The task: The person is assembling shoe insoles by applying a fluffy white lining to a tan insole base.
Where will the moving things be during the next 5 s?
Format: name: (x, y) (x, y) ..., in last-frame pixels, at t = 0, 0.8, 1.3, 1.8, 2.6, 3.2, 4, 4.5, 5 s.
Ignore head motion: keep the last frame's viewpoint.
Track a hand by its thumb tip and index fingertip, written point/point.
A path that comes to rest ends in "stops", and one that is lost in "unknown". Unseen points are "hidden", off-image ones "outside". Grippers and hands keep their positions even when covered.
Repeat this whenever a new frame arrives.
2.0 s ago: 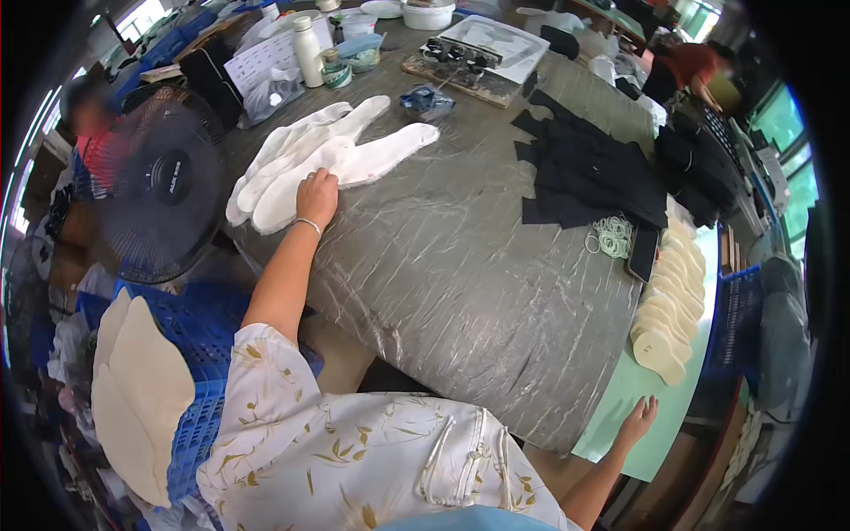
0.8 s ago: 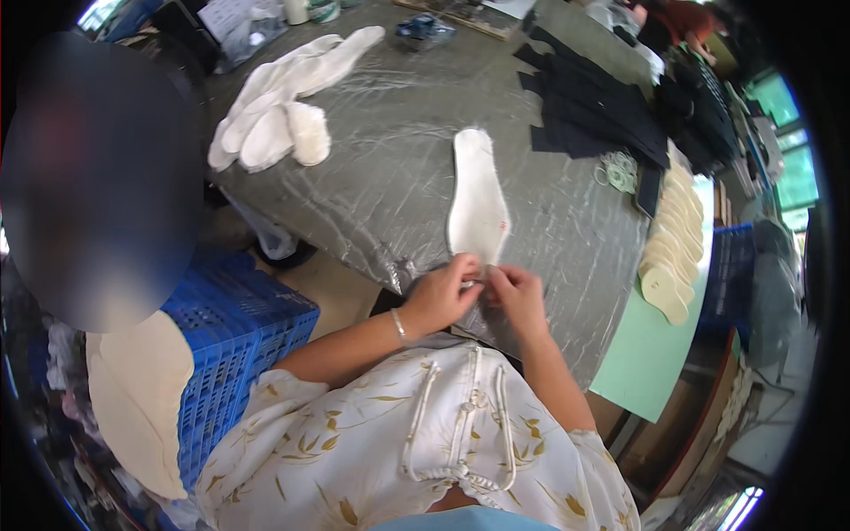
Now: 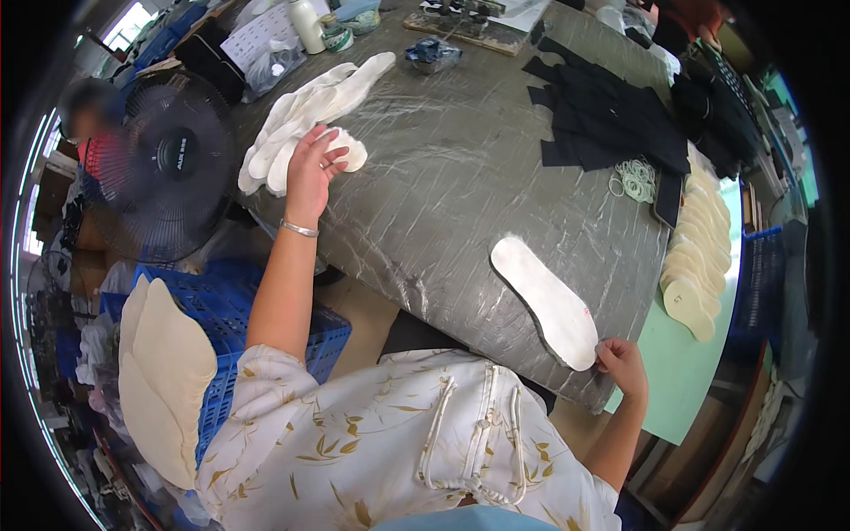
fluffy white insole lining: (546, 301) (543, 302) (541, 303) (540, 305) (538, 303) (524, 304) stops
tan insole base: hidden hidden hidden hidden hidden hidden (149, 420) (137, 417) (210, 419)
fluffy white insole lining: (325, 146) (319, 142) (329, 123) (342, 101) (320, 126) stops
left hand: (324, 140)/(324, 128) (333, 165)/(331, 163) (294, 108)/(302, 101) (338, 114)/(338, 109) (487, 249)/(483, 250) (361, 294)/(360, 286) (185, 434)/(168, 434) (98, 412)/(97, 414) unknown
right hand: (600, 348)/(597, 356) (602, 348)/(595, 348) (601, 350)/(595, 347) (601, 357)/(599, 350) (593, 355)/(588, 356) (611, 327)/(604, 335) (634, 246)/(632, 246) (629, 257)/(625, 257) (661, 228)/(663, 204)

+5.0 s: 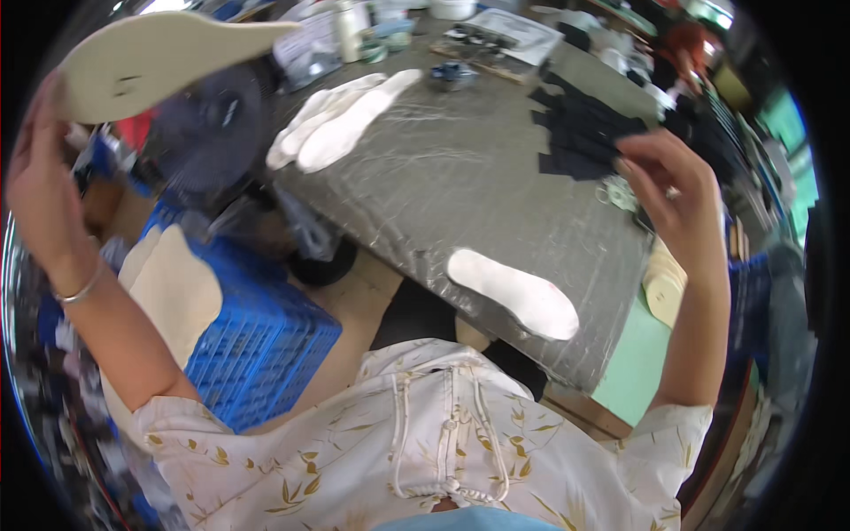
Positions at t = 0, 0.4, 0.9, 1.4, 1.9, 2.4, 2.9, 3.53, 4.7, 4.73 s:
tan insole base: (223, 314) (599, 208) (599, 238) (539, 301) (512, 303) (513, 300) (510, 305) (509, 310) stops
right hand: (629, 170)/(629, 156) (628, 187)/(633, 168) (680, 251)/(687, 224) (601, 347)/(598, 349) (564, 347)/(557, 350) (565, 345)/(558, 348) (565, 343)/(559, 347) (564, 347)/(560, 349) (574, 359)/(569, 364) (574, 358)/(569, 364)

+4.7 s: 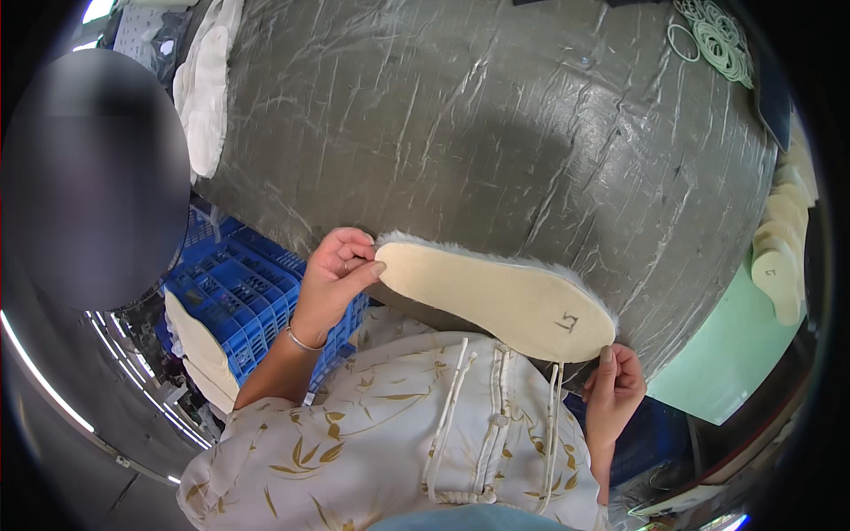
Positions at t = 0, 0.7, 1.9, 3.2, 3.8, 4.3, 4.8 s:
fluffy white insole lining: (491, 258) (499, 245) (443, 203) (523, 222) (498, 260) (495, 260) (530, 203)
tan insole base: (498, 297) (503, 293) (415, 286) (397, 516) (404, 517) (411, 503) (377, 511)
left hand: (378, 268)/(369, 241) (379, 260)/(376, 230) (321, 235)/(314, 206) (372, 205)/(407, 192) (355, 522)/(393, 508) (346, 513)/(405, 495) (301, 452)/(383, 422)
right hand: (608, 351)/(600, 354) (623, 348)/(636, 351) (401, 277)/(393, 201) (485, 529)/outside unknown

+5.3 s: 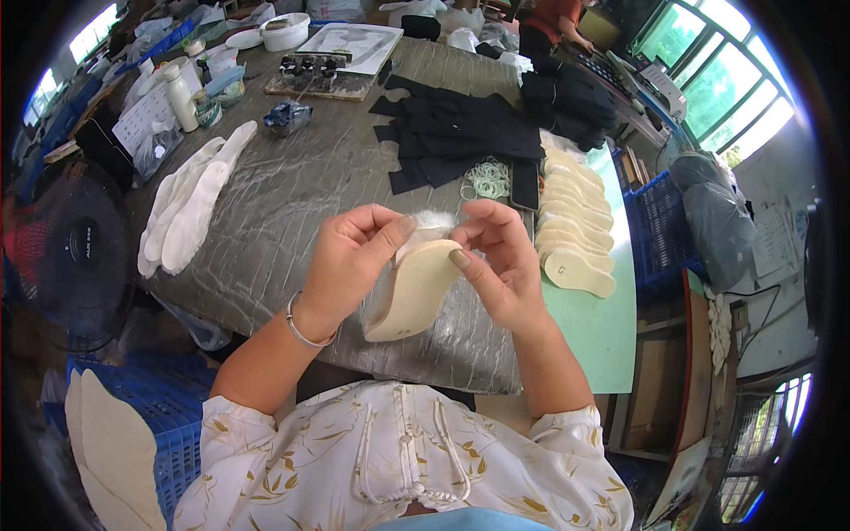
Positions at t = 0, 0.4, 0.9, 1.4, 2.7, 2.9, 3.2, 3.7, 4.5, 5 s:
fluffy white insole lining: (401, 256) (410, 250) (407, 262) (404, 285) (386, 278) (387, 283) (384, 291) (386, 298) (405, 254) (388, 244)
tan insole base: (417, 289) (424, 286) (426, 303) (429, 299) (414, 305) (414, 300) (414, 300) (416, 301) (407, 297) (373, 281)
left hand: (409, 224)/(414, 231) (409, 231)/(410, 234) (409, 238)/(410, 242) (416, 257)/(419, 253) (390, 244)/(388, 242) (396, 252)/(395, 251) (397, 259)/(400, 255) (401, 263)/(402, 260) (348, 269)/(337, 262) (328, 262)/(313, 249)
right hand: (457, 261)/(467, 209) (460, 262)/(475, 209) (465, 267)/(475, 215) (460, 269)/(476, 216) (444, 276)/(456, 218) (442, 275)/(455, 219) (443, 274)/(458, 219) (443, 275)/(462, 220) (451, 287)/(480, 229) (402, 291)/(407, 272)

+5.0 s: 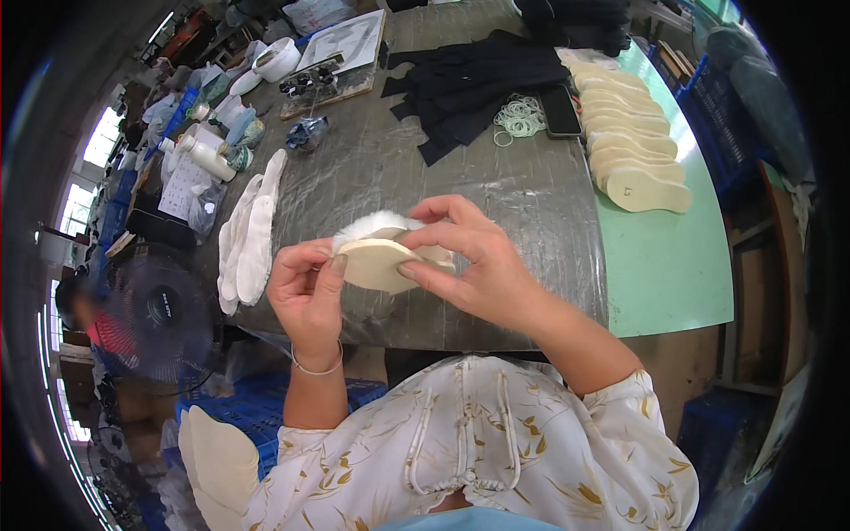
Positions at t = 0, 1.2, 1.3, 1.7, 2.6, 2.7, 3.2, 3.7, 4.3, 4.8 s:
fluffy white insole lining: (386, 226) (403, 262) (405, 259) (410, 262) (393, 265) (397, 271) (383, 282) (390, 267) (395, 292) (394, 286)
tan insole base: (382, 267) (428, 274) stops
left hand: (336, 261)/(319, 255) (401, 275)/(400, 221) (405, 282)/(394, 225) (410, 288)/(392, 234) (398, 291)/(380, 232) (392, 281)/(383, 239) (356, 244)/(358, 230) (370, 247)/(368, 235) (385, 258)/(384, 240) (388, 266)/(385, 247)
right hand: (414, 269)/(413, 248) (456, 239)/(445, 236) (458, 233)/(446, 232) (458, 231)/(442, 231) (459, 239)/(440, 236) (458, 241)/(440, 239) (454, 258)/(449, 266) (454, 255)/(442, 250) (458, 249)/(449, 245) (451, 248)/(443, 243)

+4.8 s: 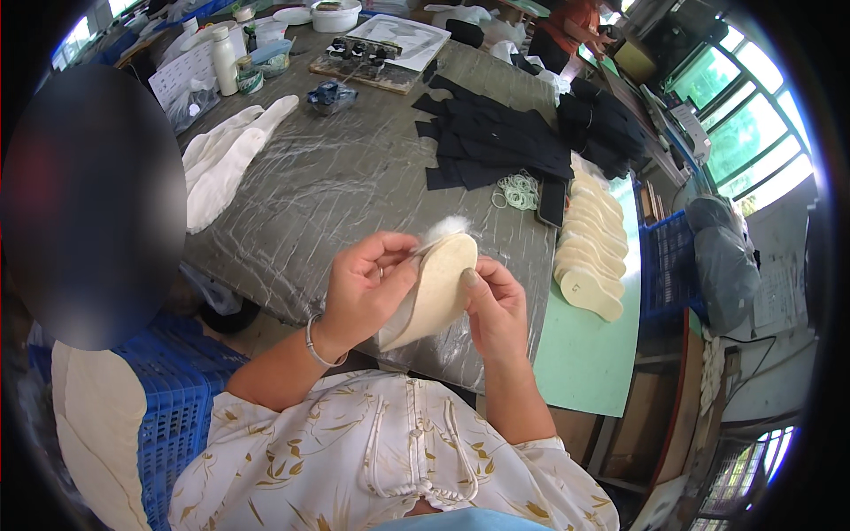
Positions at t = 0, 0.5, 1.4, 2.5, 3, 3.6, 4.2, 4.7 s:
fluffy white insole lining: (410, 285) (402, 284) (439, 250) (438, 244) (446, 263) (431, 241) (451, 252) (427, 240)
tan insole base: (437, 292) (434, 291) (432, 296) (427, 269) (436, 284) (428, 275) (442, 272) (418, 265)
left hand: (416, 264)/(418, 247) (406, 267)/(412, 246) (412, 272)/(415, 251) (398, 239)/(393, 212) (407, 249)/(401, 228) (412, 238)/(412, 215) (408, 219)/(407, 193) (345, 184)/(360, 158)
right hand: (473, 275)/(462, 267) (466, 277)/(458, 273) (457, 298)/(458, 291) (450, 299)/(465, 280) (463, 292)/(476, 260) (444, 288)/(454, 283) (513, 281)/(516, 260) (462, 324)/(472, 286)

